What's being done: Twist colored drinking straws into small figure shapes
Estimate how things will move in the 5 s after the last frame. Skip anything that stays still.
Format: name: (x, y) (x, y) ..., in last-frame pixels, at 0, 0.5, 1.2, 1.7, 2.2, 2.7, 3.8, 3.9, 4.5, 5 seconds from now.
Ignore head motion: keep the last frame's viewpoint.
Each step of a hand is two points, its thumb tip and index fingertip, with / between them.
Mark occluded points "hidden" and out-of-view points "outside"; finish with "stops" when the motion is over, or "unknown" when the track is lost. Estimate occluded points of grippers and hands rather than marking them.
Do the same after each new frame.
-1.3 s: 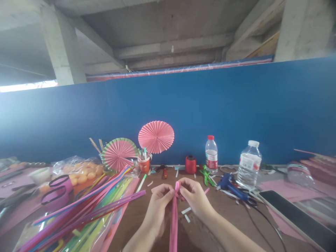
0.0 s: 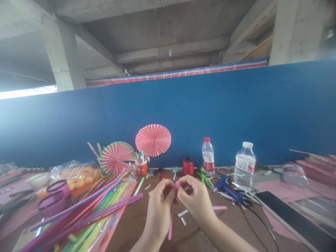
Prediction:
knotted bunch of pink straws: (172, 209) (171, 213) (170, 220) (178, 211) (179, 208) (175, 211) stops
single pink straw: (216, 208) (207, 191) (183, 188) (172, 185) (173, 183) (173, 179) stops
left hand: (179, 187)/(178, 193) (172, 186)/(170, 185) (173, 202)/(173, 196) (179, 209)/(181, 213) (178, 202)/(181, 212) (179, 194)/(180, 197) (177, 198)/(177, 202) (178, 198)/(178, 202) stops
right hand: (182, 189)/(178, 189) (180, 188)/(177, 190) (173, 198)/(174, 199) (179, 202)/(179, 209) (179, 199)/(181, 206) (181, 193)/(182, 200) (178, 194)/(180, 204) (179, 194)/(180, 204) (179, 195)/(181, 204) (181, 194)/(182, 202)

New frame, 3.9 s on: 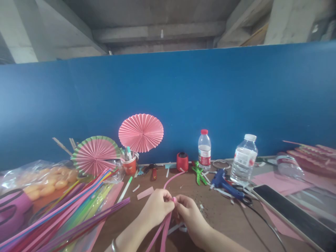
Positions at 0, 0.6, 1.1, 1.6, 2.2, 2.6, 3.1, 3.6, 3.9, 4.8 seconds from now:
knotted bunch of pink straws: (167, 223) (167, 223) (169, 222) (170, 221) (164, 221) (161, 222) (160, 223) (166, 223) (168, 221) (160, 226)

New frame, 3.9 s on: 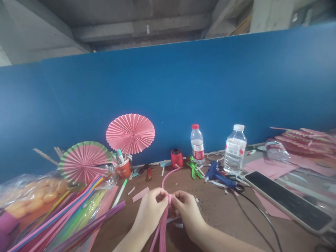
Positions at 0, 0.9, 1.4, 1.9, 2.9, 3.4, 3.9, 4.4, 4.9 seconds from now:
knotted bunch of pink straws: (163, 221) (155, 227) (158, 222) (163, 218) (168, 221) (168, 222) (169, 222) (169, 220) (170, 223)
left hand: (168, 196)/(170, 203) (167, 199)/(168, 204) (168, 197)/(172, 203) (172, 190)/(171, 191) (172, 199)/(172, 191) (172, 199)/(173, 191) (172, 198)/(173, 191) (173, 198)/(173, 197) (171, 198)/(173, 201)
right hand: (170, 196)/(172, 204) (167, 199)/(170, 209) (170, 200)/(171, 207) (172, 194)/(171, 195) (173, 199)/(170, 200) (174, 200)/(170, 203) (174, 199)/(170, 200) (173, 194)/(174, 200) (170, 195)/(174, 203)

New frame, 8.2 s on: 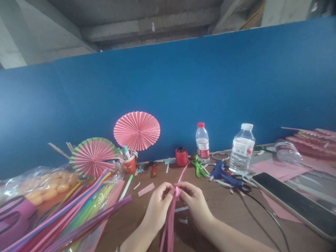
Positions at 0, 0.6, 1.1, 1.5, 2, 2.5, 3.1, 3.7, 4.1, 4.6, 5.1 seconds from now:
knotted bunch of pink straws: (171, 216) (175, 196) (170, 217) (166, 214) (169, 211) (161, 198) (172, 187) (176, 185) (173, 191) (171, 192) (158, 218)
single pink straw: (182, 176) (185, 178) (184, 177) (187, 176) (185, 176) (192, 178) (219, 208) (194, 205) stops
left hand: (175, 188)/(176, 194) (176, 191)/(176, 197) (175, 190)/(175, 198) (172, 186)/(173, 191) (173, 190)/(171, 186) unknown
right hand: (177, 190)/(176, 190) (177, 189)/(178, 197) (177, 191)/(180, 198) (179, 188)/(180, 192) (177, 189)/(176, 191) (176, 192)/(174, 195) (175, 193)/(176, 201) (183, 187)/(183, 196) (180, 183)/(180, 189) (177, 192)/(177, 196) (179, 195)/(179, 200)

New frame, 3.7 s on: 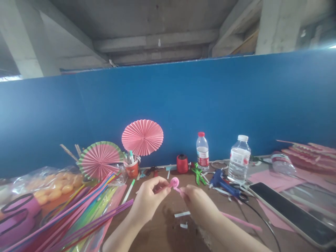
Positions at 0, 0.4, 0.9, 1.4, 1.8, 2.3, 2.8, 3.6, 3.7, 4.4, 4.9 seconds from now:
knotted bunch of pink straws: (178, 189) (176, 193) (174, 195) (162, 217) (178, 197) (177, 193) (178, 199) (177, 212) (177, 211) (178, 213) (177, 201)
left hand: (170, 187)/(170, 190) (169, 198)/(174, 196) (171, 194)/(175, 205) (178, 202)/(176, 209) (168, 200)/(169, 209) (173, 195)/(174, 203) (173, 207)/(174, 208) (181, 204)/(180, 203) (181, 199)/(179, 202) (180, 194)/(181, 202) (182, 197)/(182, 206)
right hand: (184, 192)/(184, 200) (182, 186)/(182, 192) (180, 195)/(179, 198) (181, 197)/(181, 202) (181, 194)/(183, 198) (181, 188)/(182, 193) (183, 193)/(184, 199) (185, 193)/(182, 187) (184, 190)/(182, 187) (184, 187)/(183, 186) (186, 188)/(185, 186)

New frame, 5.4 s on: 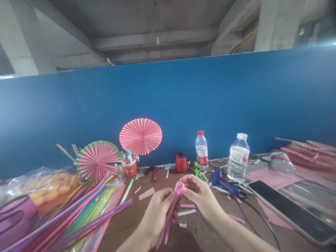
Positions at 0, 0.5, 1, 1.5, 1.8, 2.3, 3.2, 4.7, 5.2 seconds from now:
knotted bunch of pink straws: (171, 210) (190, 201) (180, 195) (179, 192) (179, 198) (176, 197) (177, 199) (169, 192) (182, 205)
left hand: (176, 191)/(180, 202) (166, 191)/(170, 196) (159, 192)/(166, 192) (159, 191)/(164, 192) (173, 202)/(175, 213) (164, 197)/(169, 194) (167, 194)/(169, 201) (152, 191)/(150, 195) (170, 209)/(177, 199)
right hand: (182, 188)/(183, 183) (182, 190)/(181, 192) (187, 198)/(190, 205) (193, 193)/(195, 199) (190, 191)/(186, 196) (188, 197)/(196, 201) (189, 199)/(193, 206) (191, 193)/(192, 203) (182, 201)/(184, 210)

